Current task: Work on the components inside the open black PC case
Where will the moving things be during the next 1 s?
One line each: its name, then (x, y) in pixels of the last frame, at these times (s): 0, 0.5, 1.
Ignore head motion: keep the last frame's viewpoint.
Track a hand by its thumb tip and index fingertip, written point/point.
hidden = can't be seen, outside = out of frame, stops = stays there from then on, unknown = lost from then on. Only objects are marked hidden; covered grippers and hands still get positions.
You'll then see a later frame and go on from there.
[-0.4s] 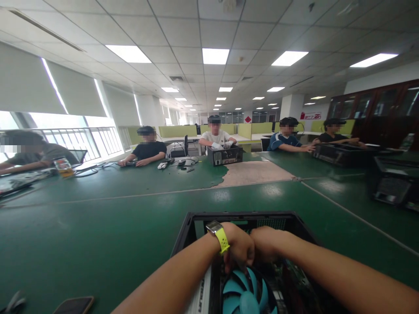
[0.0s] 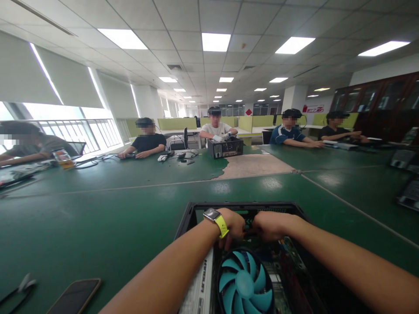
right hand: (269, 239)/(263, 241) (265, 249)/(261, 247) (269, 254)/(259, 242)

